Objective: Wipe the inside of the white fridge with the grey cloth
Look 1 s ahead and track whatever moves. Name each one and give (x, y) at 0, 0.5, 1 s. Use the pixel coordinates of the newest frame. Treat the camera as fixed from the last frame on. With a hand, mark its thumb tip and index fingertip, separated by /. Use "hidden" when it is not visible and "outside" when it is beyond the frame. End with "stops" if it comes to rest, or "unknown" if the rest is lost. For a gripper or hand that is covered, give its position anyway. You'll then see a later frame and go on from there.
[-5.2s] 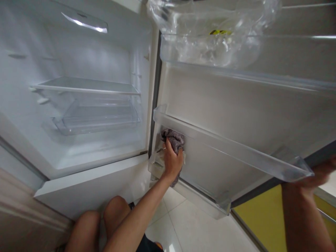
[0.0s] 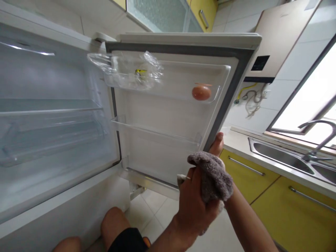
grey cloth: (213, 176) (211, 163) (171, 176)
white fridge door: (168, 119) (169, 115) (173, 114)
left hand: (213, 191)/(206, 168) (213, 165)/(207, 152) (167, 169)/(162, 159)

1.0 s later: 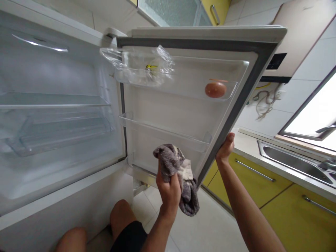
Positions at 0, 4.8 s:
grey cloth: (178, 175) (183, 126)
white fridge door: (181, 112) (183, 123)
left hand: (173, 168)/(169, 158) (185, 126)/(183, 126)

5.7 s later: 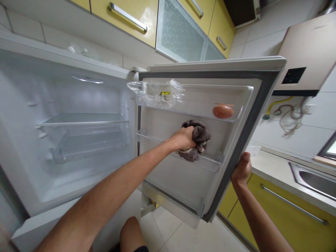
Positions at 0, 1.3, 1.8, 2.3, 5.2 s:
grey cloth: (195, 139) (154, 125) (165, 124) (225, 138) (99, 188)
white fridge door: (194, 137) (197, 138) (195, 143) (194, 142) (170, 141)
left hand: (196, 145)/(196, 136) (149, 128)/(152, 119) (163, 123)/(157, 117) (221, 135)/(210, 125) (90, 188)/(90, 177)

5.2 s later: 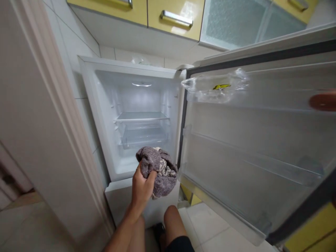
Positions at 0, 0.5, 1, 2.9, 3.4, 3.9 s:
grey cloth: (158, 171) (125, 180) (124, 158) hidden hidden hidden
left hand: (153, 169)/(150, 161) (123, 179)/(119, 175) (124, 165)/(127, 157) unknown

